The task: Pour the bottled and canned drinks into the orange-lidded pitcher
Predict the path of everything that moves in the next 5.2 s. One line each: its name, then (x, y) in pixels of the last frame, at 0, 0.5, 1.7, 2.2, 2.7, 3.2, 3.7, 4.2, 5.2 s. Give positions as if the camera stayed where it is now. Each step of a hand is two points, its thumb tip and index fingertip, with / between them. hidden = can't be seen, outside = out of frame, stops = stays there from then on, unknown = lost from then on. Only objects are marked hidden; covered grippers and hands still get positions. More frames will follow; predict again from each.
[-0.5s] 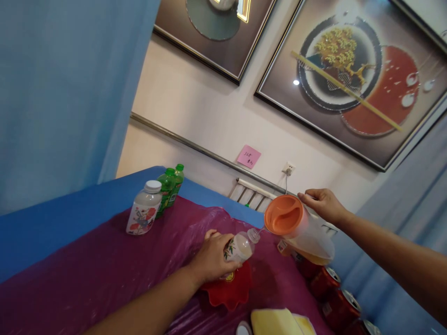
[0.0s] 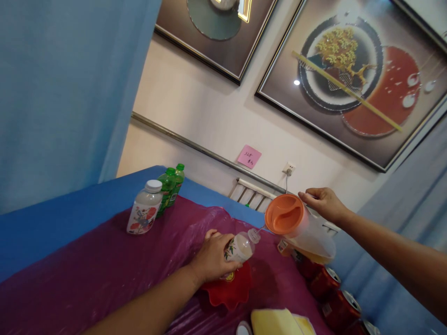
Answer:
clear pitcher with orange lid: (300, 229) (301, 229) (292, 234) (280, 242) (285, 241) (290, 240) stops
clear bottle with dark leaf label: (239, 250) (239, 250) (239, 250) (236, 244) (235, 242) (235, 241) (236, 241) (240, 252) (243, 259)
white bottle cap: (244, 329) (244, 329) (244, 329) (244, 329) (244, 329) (243, 334) (267, 256) (265, 243) (266, 250)
left hand: (239, 268)/(236, 246) (240, 268)/(236, 245) (240, 268)/(237, 244) (236, 254)/(234, 231) (237, 249)/(234, 228) (237, 250)/(234, 230) (238, 254)/(236, 232) (237, 268)/(244, 246) (240, 276)/(249, 251)
right hand: (298, 195)/(316, 204) (297, 195)/(315, 204) (295, 200)/(311, 212) (304, 225)/(303, 237) unknown

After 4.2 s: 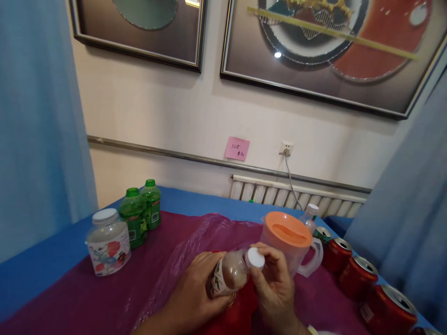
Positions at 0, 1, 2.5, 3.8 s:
clear bottle with dark leaf label: (228, 274) (232, 284) (231, 279) (231, 277)
white bottle cap: (256, 258) (254, 270) (250, 266) (246, 254)
left hand: (226, 296)/(231, 266) (229, 308)/(237, 271) (228, 304)/(235, 265) (228, 304)/(236, 260)
right hand: (252, 269)/(260, 255) (249, 285)/(261, 269) (254, 282)/(257, 252) (247, 275)/(255, 242)

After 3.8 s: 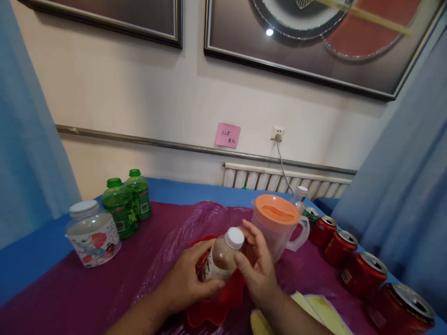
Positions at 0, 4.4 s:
clear bottle with dark leaf label: (221, 259) (309, 219)
clear bottle with pink fruit label: (94, 236) (149, 211)
white bottle cap: (235, 237) (314, 207)
white bottle cap: (84, 207) (150, 182)
left hand: (218, 283)/(225, 244) (162, 229)/(147, 212)
right hand: (234, 255)/(243, 225) outside

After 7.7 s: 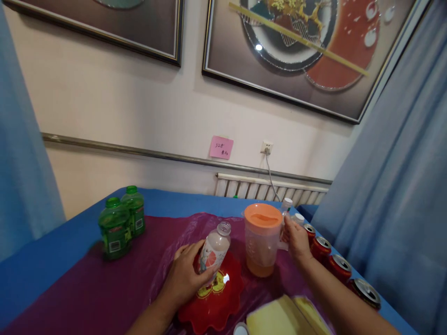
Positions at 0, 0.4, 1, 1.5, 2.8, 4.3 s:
clear pitcher with orange lid: (263, 239) (269, 225) (259, 217) (258, 219) (260, 218) (262, 218)
clear bottle with pink fruit label: (214, 250) (217, 255) (217, 257) stops
left hand: (213, 266)/(208, 243) (215, 272)/(212, 247) (216, 277)/(214, 252) (215, 278)/(214, 254) stops
right hand: (287, 216)/(290, 232) (279, 191)/(292, 205) (262, 186)/(282, 193) (259, 190)/(280, 195) (262, 188)/(284, 192) (264, 187)/(286, 191)

